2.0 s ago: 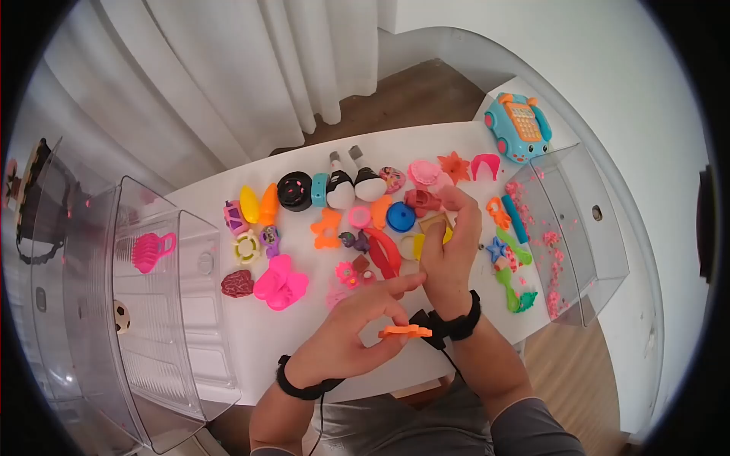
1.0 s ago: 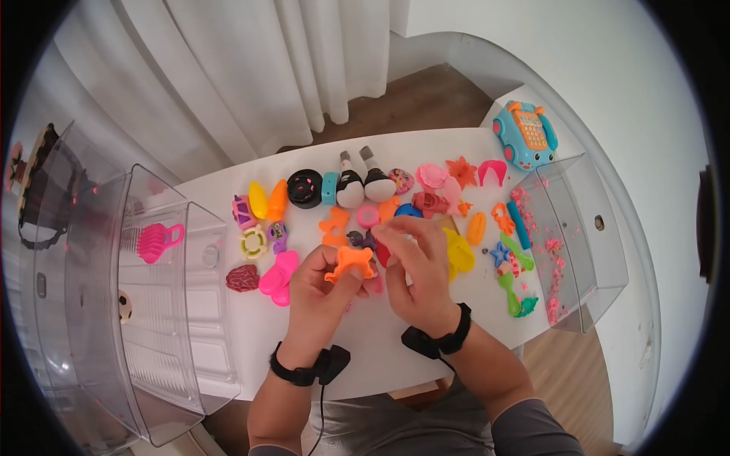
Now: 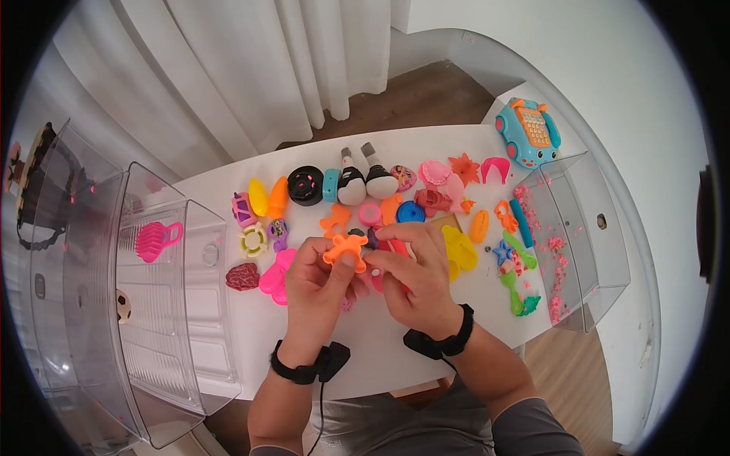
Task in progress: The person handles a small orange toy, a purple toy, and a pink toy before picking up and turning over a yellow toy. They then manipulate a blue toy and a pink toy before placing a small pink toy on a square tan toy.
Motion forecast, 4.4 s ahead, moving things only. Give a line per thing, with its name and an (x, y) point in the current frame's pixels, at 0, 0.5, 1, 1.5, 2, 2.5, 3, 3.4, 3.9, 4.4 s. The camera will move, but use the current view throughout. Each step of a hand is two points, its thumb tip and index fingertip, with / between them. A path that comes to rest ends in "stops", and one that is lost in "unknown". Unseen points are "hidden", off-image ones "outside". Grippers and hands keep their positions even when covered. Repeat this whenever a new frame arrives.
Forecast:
right hand: (392, 269)/(372, 253) (401, 263)/(380, 234) (398, 264)/(376, 235) (396, 264)/(374, 230) (395, 265)/(374, 228) (394, 265)/(373, 230) (394, 266)/(375, 242) (397, 265)/(380, 234) stops

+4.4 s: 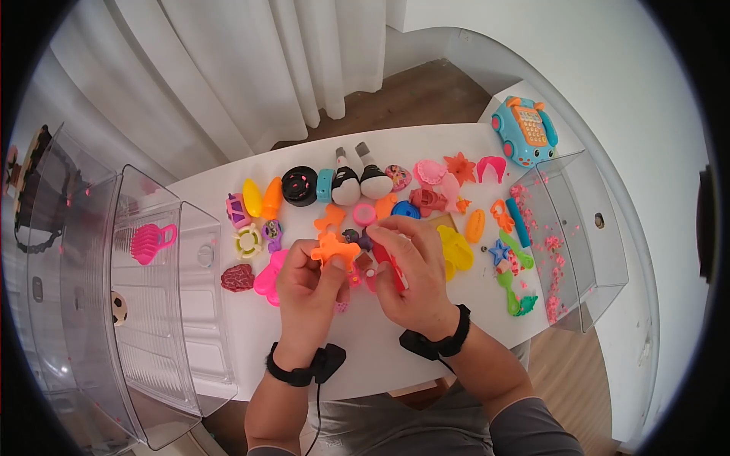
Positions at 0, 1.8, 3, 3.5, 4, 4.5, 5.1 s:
orange turtle-shaped toy: (335, 251) (339, 251) (341, 249) (350, 261) (357, 253) (372, 235) (366, 241)
left hand: (338, 257)/(336, 252) (340, 256)/(337, 251) (345, 253)/(339, 247) (347, 267)/(338, 257) (339, 268)/(332, 236) (351, 280)/(333, 246) (328, 272)/(323, 233)

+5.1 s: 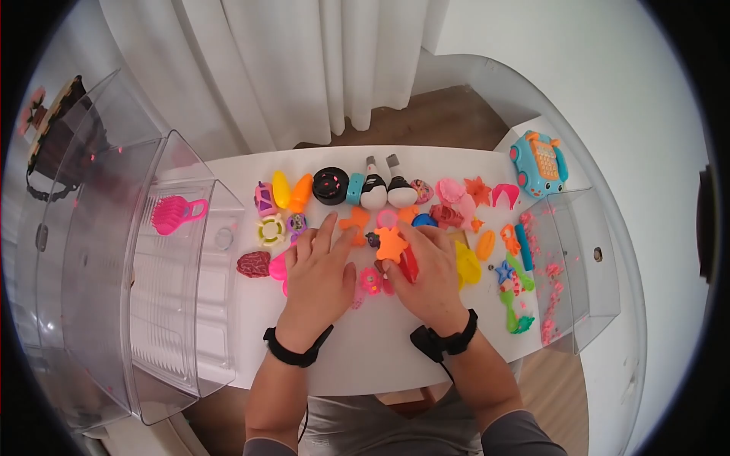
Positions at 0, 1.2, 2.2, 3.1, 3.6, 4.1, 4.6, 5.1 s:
orange turtle-shaped toy: (390, 244) (368, 252) (371, 250) (342, 253) (334, 252) stops
orange cutout frame piece: (355, 225) (324, 217) (351, 241) (326, 244) (330, 223) (331, 221) (336, 231) (334, 233)
left hand: (349, 269)/(351, 231) (338, 243)/(295, 195) (368, 261)/(340, 208) (324, 255)/(321, 238) (301, 234)/(296, 221) (305, 238)/(300, 221) (306, 239)/(302, 222) (308, 243)/(306, 224)
right hand: (392, 263)/(402, 221) (376, 266)/(376, 230) (381, 252)/(384, 237) (366, 250)/(359, 239) (356, 225)/(353, 221) (356, 226)/(354, 219) (355, 226)/(354, 217) (357, 234)/(353, 225)

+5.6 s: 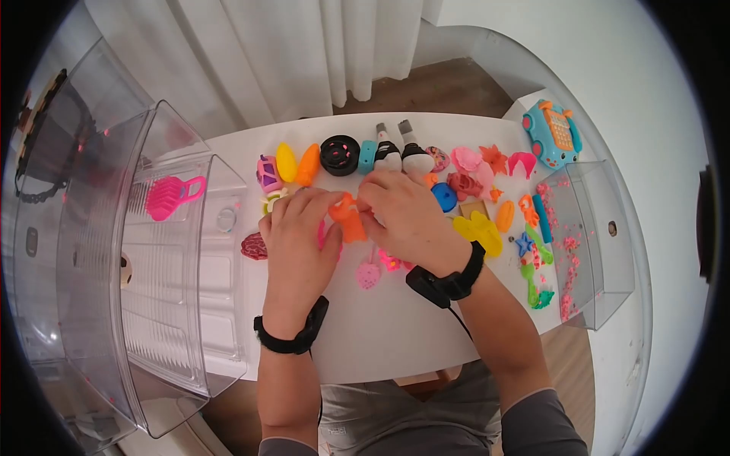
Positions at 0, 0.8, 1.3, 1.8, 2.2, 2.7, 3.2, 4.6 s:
orange turtle-shaped toy: (354, 229) (354, 229) (368, 218) (375, 209) (381, 206) (372, 216) (371, 214) (370, 197)
left hand: (335, 227)/(338, 199) (318, 207)/(315, 197) (327, 209)/(326, 201) (331, 216)/(331, 205) (329, 217)/(330, 205) (328, 217)/(327, 204) (328, 216)/(325, 202) (323, 223)/(331, 204)
right hand: (369, 212)/(368, 205) (368, 240)/(370, 215) (384, 233)/(384, 209) (391, 221)/(389, 204) (390, 221)/(394, 207) (387, 221)/(387, 212) (387, 221)/(386, 212) (385, 210)/(386, 198)

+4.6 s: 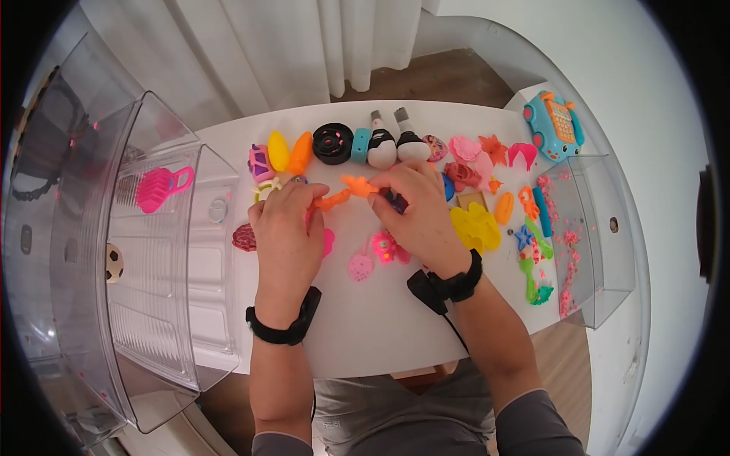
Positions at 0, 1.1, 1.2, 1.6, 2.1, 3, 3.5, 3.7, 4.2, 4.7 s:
orange turtle-shaped toy: (359, 186) (360, 188) (356, 191) (347, 208) (349, 211) (347, 212) (348, 213) (346, 212) (345, 208) (355, 192)
orange cutout frame piece: (332, 201) (348, 210) (348, 210) (336, 215) (339, 216) (341, 216) (340, 215) (338, 216) (340, 223) (351, 222)
left hand: (314, 213)/(322, 193) (328, 225)/(337, 185) (328, 224)/(337, 186) (326, 225)/(334, 198) (334, 228)/(337, 207) (333, 226)/(334, 206) (333, 226)/(333, 206) (334, 226)/(334, 205) (331, 227)/(332, 197) (334, 224)/(329, 213)
right hand: (378, 200)/(379, 187) (378, 197)/(379, 188) (377, 200)/(377, 191) (370, 218)/(368, 202) (367, 225)/(357, 203) (363, 226)/(363, 207) (363, 225)/(363, 207) (363, 224)/(362, 207) (365, 225)/(361, 202) (401, 236)/(398, 208)

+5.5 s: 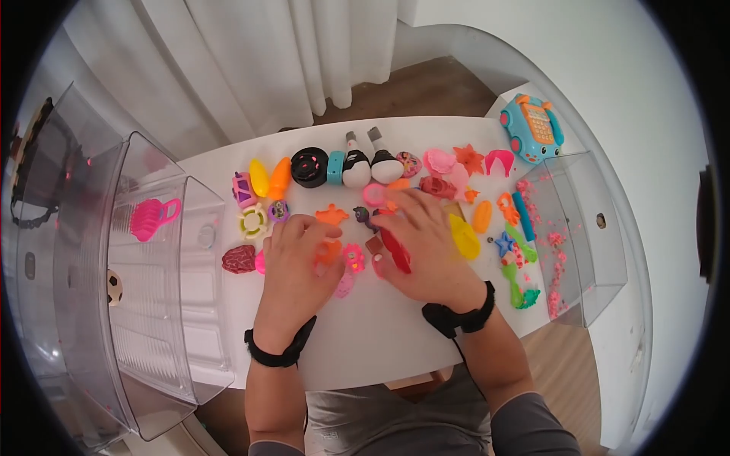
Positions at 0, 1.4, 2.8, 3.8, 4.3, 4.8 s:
small purple figurine: (365, 218) (367, 221) (364, 232) (377, 237) (369, 230) (364, 231)
left hand: (336, 258)/(333, 238) (355, 223)/(358, 219) (367, 246)/(361, 223) (368, 243)/(361, 246) (369, 244)/(357, 234) (374, 250)/(358, 233)
right hand: (385, 258)/(380, 229) (385, 237)/(384, 221) (385, 249)/(381, 230) (390, 233)/(397, 236) (389, 239)/(395, 237) (388, 246)/(392, 237)

